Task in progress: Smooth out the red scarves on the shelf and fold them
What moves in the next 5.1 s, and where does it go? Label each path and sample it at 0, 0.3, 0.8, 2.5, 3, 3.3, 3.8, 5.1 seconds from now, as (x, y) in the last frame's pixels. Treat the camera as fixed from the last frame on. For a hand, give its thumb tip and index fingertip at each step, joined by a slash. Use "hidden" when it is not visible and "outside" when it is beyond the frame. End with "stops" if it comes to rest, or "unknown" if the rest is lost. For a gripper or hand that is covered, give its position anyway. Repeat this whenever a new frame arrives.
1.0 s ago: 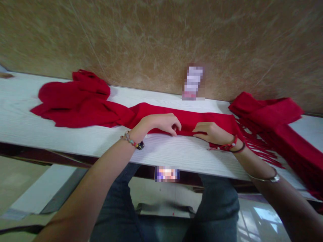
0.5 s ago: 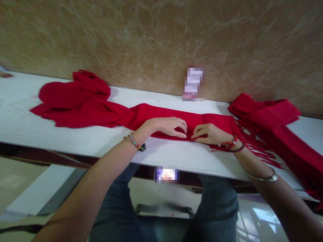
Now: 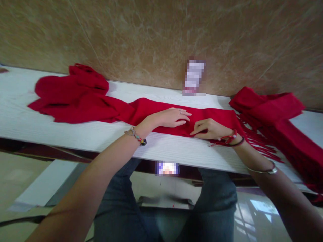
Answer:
left hand: (185, 124)/(188, 124) (175, 115)/(177, 109) (175, 114)/(175, 107) (180, 124)/(175, 109) unknown

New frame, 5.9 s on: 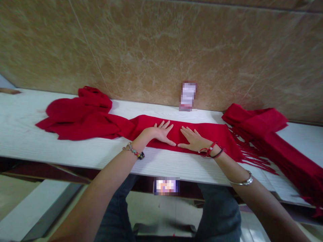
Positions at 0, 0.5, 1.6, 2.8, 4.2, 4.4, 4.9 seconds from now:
left hand: (176, 148)/(173, 125) (178, 137)/(171, 123) (179, 138)/(174, 124) unknown
right hand: (176, 145)/(179, 130) (180, 143)/(183, 127) (190, 154)/(184, 130) (177, 147)/(172, 136) (169, 152)/(170, 132) (173, 142)/(175, 125) (181, 136)/(186, 124)

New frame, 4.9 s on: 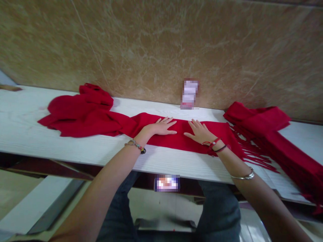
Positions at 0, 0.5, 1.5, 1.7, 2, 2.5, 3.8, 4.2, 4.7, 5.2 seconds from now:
red fringed scarf: (147, 122) (147, 122) (147, 122) (147, 122) (146, 122) (145, 128) (145, 130) (146, 130) (146, 128) (149, 126)
left hand: (177, 133)/(176, 122) (176, 132)/(176, 122) (176, 132)/(176, 122) (176, 132)/(176, 122) (172, 132)/(174, 122) (119, 132)/(126, 123) (112, 136)/(115, 139) (122, 138)/(135, 137) (139, 135)/(154, 134) (143, 131)/(147, 132)
right hand: (183, 134)/(187, 122) (191, 131)/(195, 123) (178, 142)/(180, 128) unknown

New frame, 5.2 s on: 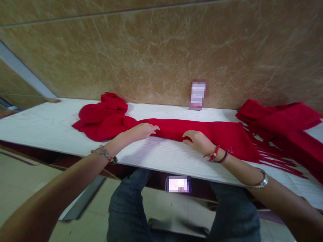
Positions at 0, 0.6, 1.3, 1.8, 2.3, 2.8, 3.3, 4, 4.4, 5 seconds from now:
left hand: (153, 132)/(157, 132) (159, 138)/(160, 138) (157, 134)/(161, 136) (157, 133)/(161, 137) (162, 140)/(164, 138) (161, 142)/(163, 142) (156, 136)/(162, 133) (167, 128)/(169, 121) (172, 134)/(177, 128) (174, 135)/(175, 126)
right hand: (184, 141)/(181, 140) (185, 140)/(184, 142) (174, 145)/(174, 137) (172, 139)/(174, 139) (173, 140)/(173, 140) (172, 147)/(168, 146) (171, 147)/(167, 149) (172, 147)/(167, 149) (179, 136)/(177, 132) (183, 134)/(186, 126)

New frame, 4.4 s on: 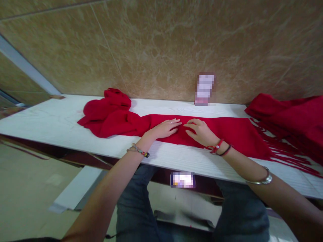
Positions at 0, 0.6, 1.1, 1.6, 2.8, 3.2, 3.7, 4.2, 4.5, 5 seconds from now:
left hand: (177, 130)/(182, 125) (180, 132)/(181, 122) (162, 117)/(163, 112) (162, 118)/(162, 119) (156, 119)/(159, 114) (158, 114)/(159, 117) (154, 123)/(157, 120) (151, 121)/(152, 121) (149, 113)/(152, 113) (151, 111)/(153, 111)
right hand: (185, 132)/(182, 128) (189, 131)/(191, 122) (191, 130)/(194, 122) (191, 130)/(193, 122) (159, 144)/(156, 135) stops

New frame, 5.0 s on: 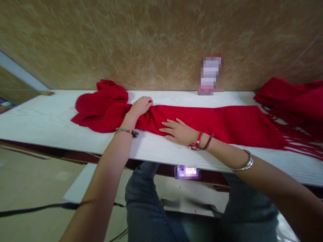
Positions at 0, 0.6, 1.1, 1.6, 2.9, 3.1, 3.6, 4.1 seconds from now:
left hand: (152, 103)/(153, 103) (138, 122)/(143, 114) (133, 120)/(138, 119) (128, 129)/(134, 127) (159, 120)/(159, 112) (154, 115)/(155, 113) (147, 114)/(147, 113) (163, 115)/(165, 109)
right hand: (165, 137)/(159, 130) (165, 137)/(159, 130) (165, 136)/(159, 130) (165, 137)/(158, 132) (168, 132)/(163, 125) (167, 132)/(163, 126) (167, 132)/(163, 126) (170, 125)/(171, 115)

